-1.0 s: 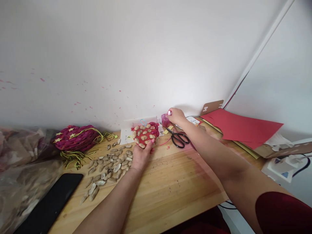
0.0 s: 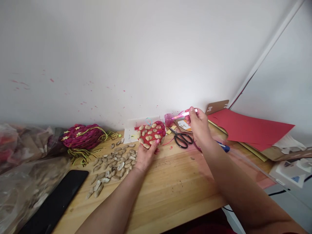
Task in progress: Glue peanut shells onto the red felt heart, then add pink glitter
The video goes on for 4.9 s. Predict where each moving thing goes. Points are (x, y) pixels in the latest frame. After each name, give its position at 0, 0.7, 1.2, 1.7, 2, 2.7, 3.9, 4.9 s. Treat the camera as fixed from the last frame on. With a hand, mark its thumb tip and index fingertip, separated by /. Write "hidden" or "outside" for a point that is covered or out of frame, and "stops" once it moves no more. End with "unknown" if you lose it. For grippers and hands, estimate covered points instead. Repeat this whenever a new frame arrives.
pink and white brush pen: (185, 114) (182, 126) (182, 126) (181, 126) (182, 126) (181, 127) (179, 128) (177, 129)
left hand: (159, 139)/(158, 139) (164, 144)/(160, 147) (165, 143)/(160, 147) (164, 144)/(160, 145) (164, 144)/(160, 147) (164, 145)/(160, 145) (164, 145)/(161, 144) (164, 144)/(162, 142)
right hand: (191, 106)/(186, 112) (182, 125)/(181, 125) (183, 124)/(182, 125) (182, 124)/(181, 125) (182, 124)/(182, 125) (181, 126)/(180, 126) (179, 127)/(178, 127) (177, 129)/(175, 128)

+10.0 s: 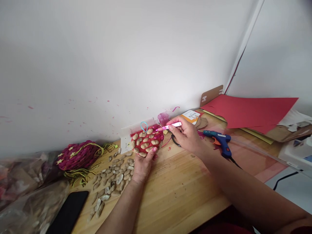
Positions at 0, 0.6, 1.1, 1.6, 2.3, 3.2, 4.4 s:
pink and white brush pen: (169, 127) (170, 128) (167, 130) (168, 130) (167, 131) (167, 130) (165, 133)
right hand: (170, 126)/(169, 125) (170, 127)/(169, 127) (169, 130)/(167, 131) (169, 130)/(168, 130) (168, 130)/(166, 130) (167, 131)/(166, 130) (165, 133)/(164, 132)

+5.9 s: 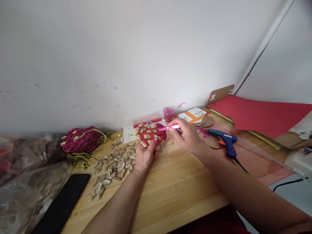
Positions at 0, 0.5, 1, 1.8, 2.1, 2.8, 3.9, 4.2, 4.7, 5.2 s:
pink and white brush pen: (170, 128) (174, 124) (172, 107) (173, 106) (178, 113) (171, 128) stops
left hand: (158, 138)/(157, 141) (156, 136)/(156, 138) (156, 135)/(156, 138) (155, 134)/(155, 139) (155, 135)/(154, 136) (153, 135)/(152, 131) (153, 135)/(153, 133) stops
right hand: (171, 128)/(170, 128) (174, 124)/(173, 124) (171, 108)/(171, 107) (170, 105)/(172, 108) (181, 103)/(178, 110) (168, 127)/(169, 128) (169, 130)/(169, 131) (170, 129)/(169, 130) stops

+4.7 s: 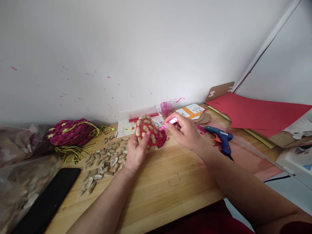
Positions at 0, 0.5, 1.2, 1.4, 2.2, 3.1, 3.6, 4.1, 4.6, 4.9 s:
left hand: (150, 132)/(150, 131) (149, 132)/(150, 130) (148, 131)/(148, 129) stops

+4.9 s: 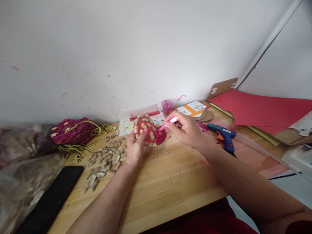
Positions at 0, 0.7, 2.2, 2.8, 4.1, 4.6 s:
pink and white brush pen: (169, 124) (166, 129) (166, 129) (167, 131) stops
right hand: (167, 122)/(168, 124) (164, 130)/(163, 131) (163, 129)/(163, 130) (164, 130)/(165, 132) (165, 132)/(166, 134) (165, 133)/(166, 136)

